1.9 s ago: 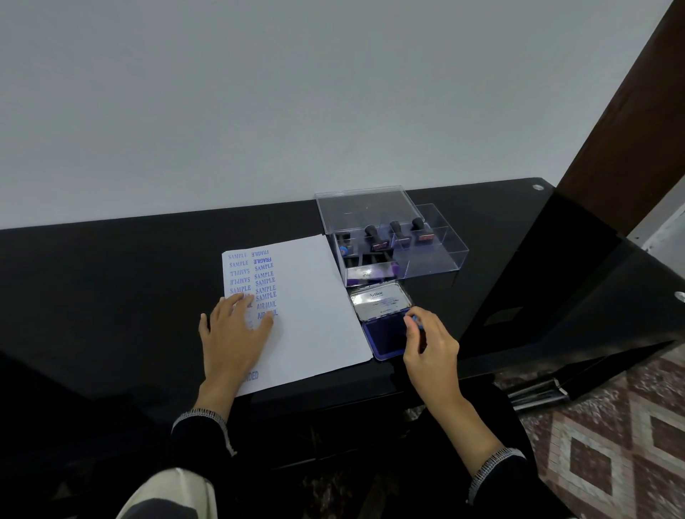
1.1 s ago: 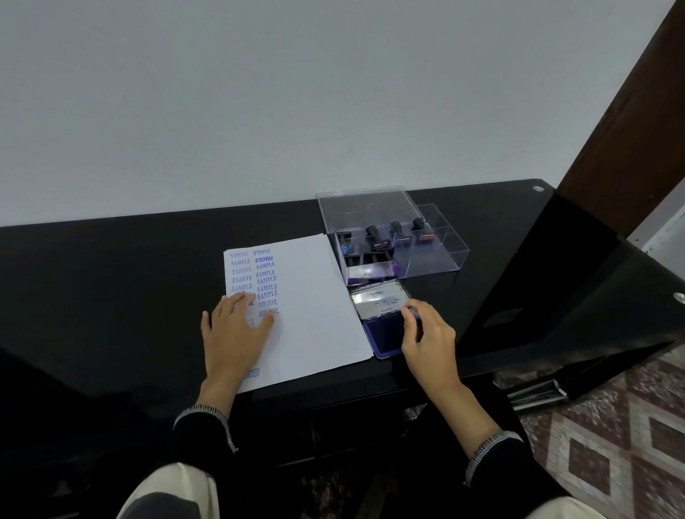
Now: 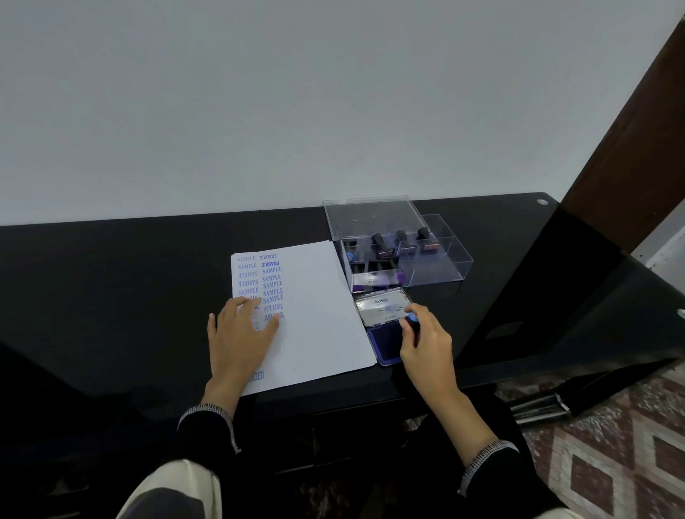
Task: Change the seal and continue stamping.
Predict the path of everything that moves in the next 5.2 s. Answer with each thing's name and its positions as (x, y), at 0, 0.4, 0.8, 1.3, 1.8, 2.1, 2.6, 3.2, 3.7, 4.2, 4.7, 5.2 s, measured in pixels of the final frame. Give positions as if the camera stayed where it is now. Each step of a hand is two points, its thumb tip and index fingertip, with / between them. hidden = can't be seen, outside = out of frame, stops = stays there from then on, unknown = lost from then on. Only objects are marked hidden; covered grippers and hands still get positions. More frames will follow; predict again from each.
black rubber stamp with blue cap: (412, 325) (307, 306) (282, 316) (277, 319) (278, 318) (278, 320) (278, 318) (277, 323) (277, 321) (277, 322) (278, 322) (342, 308)
left hand: (275, 315)/(258, 300) (249, 328)/(252, 299) stops
right hand: (403, 321)/(404, 308) (303, 307)/(304, 293) (275, 318)/(275, 306) (273, 322)/(274, 306) (270, 318)/(273, 304) (273, 322)/(275, 305) (273, 318)/(275, 301) (276, 324)/(277, 304) (277, 323)/(276, 305) (276, 324)/(275, 307) (274, 324)/(275, 310) (339, 303)/(343, 302)

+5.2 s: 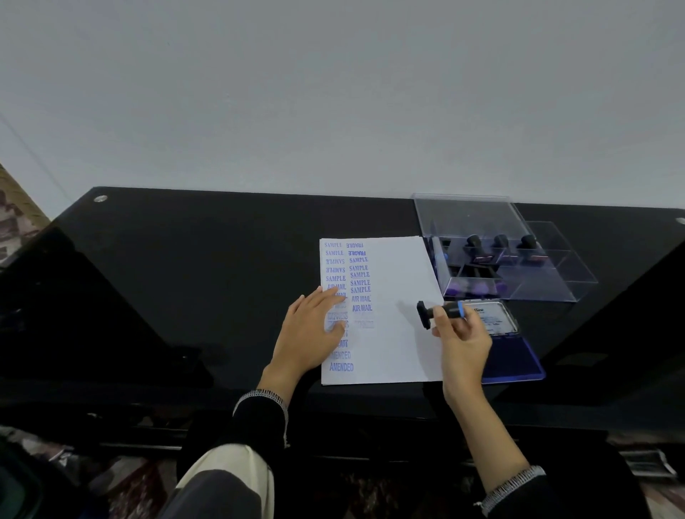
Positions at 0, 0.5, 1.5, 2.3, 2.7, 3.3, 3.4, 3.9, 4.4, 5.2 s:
black rubber stamp with blue cap: (440, 312) (437, 305) (525, 342) (512, 346) (509, 344) (514, 345) (513, 344) (511, 346) (511, 343) (519, 344)
left hand: (341, 317)/(342, 291) (339, 314)/(340, 298) (485, 378)/(469, 325) (485, 377)/(470, 324) (445, 323)/(449, 307) (338, 310)/(331, 288) stops
right hand: (437, 307)/(442, 306) (433, 302)/(448, 287) (519, 337)/(516, 325) (512, 351)/(509, 332) (510, 352)/(505, 334) (511, 348)/(512, 338) (508, 347)/(511, 338) (504, 351)/(506, 342) (503, 348)/(508, 340) (506, 334)/(506, 333)

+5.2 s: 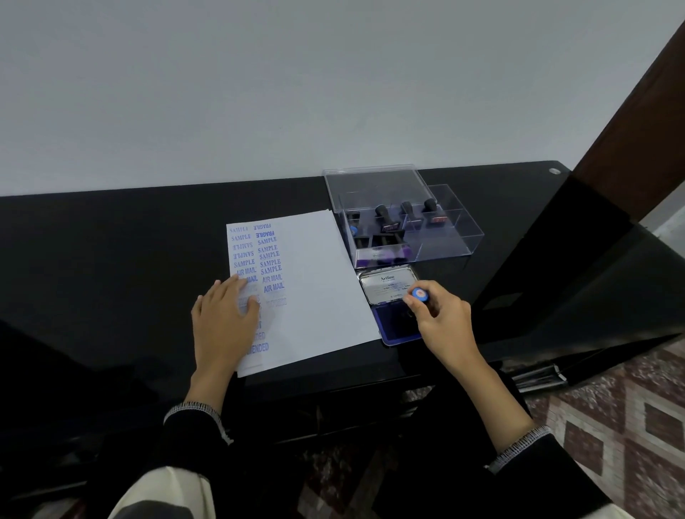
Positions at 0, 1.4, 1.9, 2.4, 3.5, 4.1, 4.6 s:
black rubber stamp with blue cap: (417, 302) (415, 304) (415, 302) (415, 301) (400, 300) (281, 292) (276, 297)
left hand: (250, 298)/(241, 279) (250, 298)/(241, 279) (250, 298)/(241, 278) (250, 297)/(241, 278) (245, 313)/(239, 288) (251, 316)/(254, 298) (253, 316)/(254, 298)
right hand: (406, 295)/(406, 294) (412, 303)/(409, 298) (410, 298)/(407, 293) (411, 298)/(408, 293) (390, 292)/(392, 288) (276, 291)/(278, 280) (272, 297)/(275, 285)

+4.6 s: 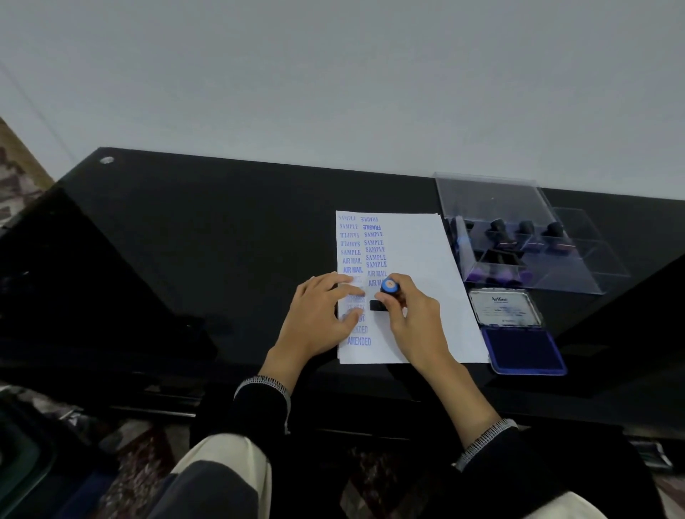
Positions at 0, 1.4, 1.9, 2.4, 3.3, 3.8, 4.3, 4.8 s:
left hand: (358, 306)/(361, 289) (358, 307)/(360, 289) (358, 306)/(360, 288) (354, 298)/(326, 263) (353, 298)/(338, 274) stops

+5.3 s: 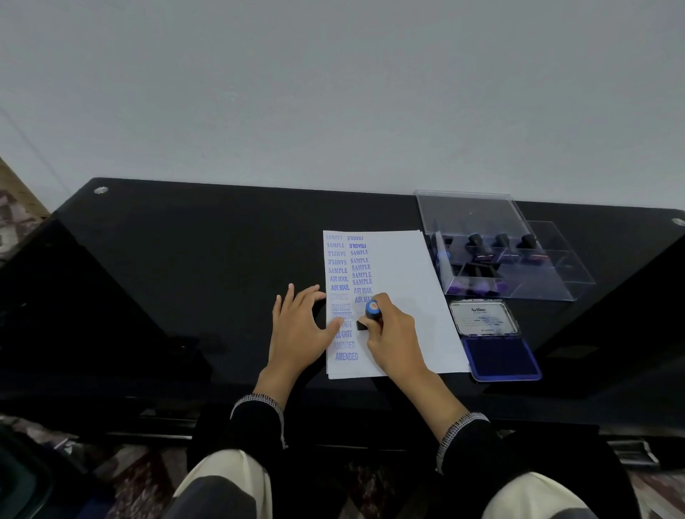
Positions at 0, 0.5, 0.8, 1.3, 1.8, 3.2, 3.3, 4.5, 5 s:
black rubber stamp with blue cap: (371, 315) (371, 316) (371, 316) (370, 316) (412, 309) (441, 314) (442, 317) (529, 277) (478, 228)
left hand: (340, 315)/(325, 292) (340, 315)/(325, 291) (340, 315)/(325, 292) (340, 314)/(325, 292) (341, 315)/(325, 292) (339, 317)/(329, 296) (338, 317)/(332, 304) (445, 314)/(426, 284) (442, 312)/(429, 287)
right hand: (365, 317)/(372, 308) (365, 318)/(370, 309) (364, 317)/(371, 309) (362, 320)/(370, 310) (407, 302)/(408, 303) (452, 305)/(444, 304) (453, 309)/(449, 305) (526, 272)/(534, 268) (481, 226)/(481, 218)

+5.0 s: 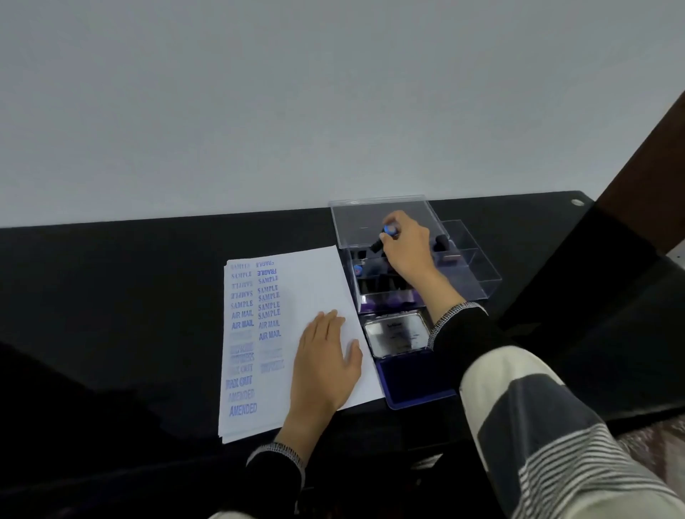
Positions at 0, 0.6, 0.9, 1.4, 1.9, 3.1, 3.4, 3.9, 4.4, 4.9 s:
black rubber stamp with blue cap: (382, 239) (380, 269) stops
black rubber stamp with blue cap: hidden hidden hidden (429, 240) (435, 345) (413, 354) stops
left hand: (353, 336)/(340, 309) (355, 339)/(341, 315) (347, 333)/(349, 329) (367, 346)/(368, 351) (405, 409)/(378, 338) (272, 361)/(241, 319) (331, 368)/(325, 342) (301, 336)/(269, 308) (300, 348)/(265, 311) (300, 348)/(265, 312)
right hand: (386, 235)/(385, 227) (373, 252)/(383, 247) (394, 239)/(396, 231) (421, 240)/(432, 227) (425, 347)/(429, 333) (417, 367)/(409, 337) stops

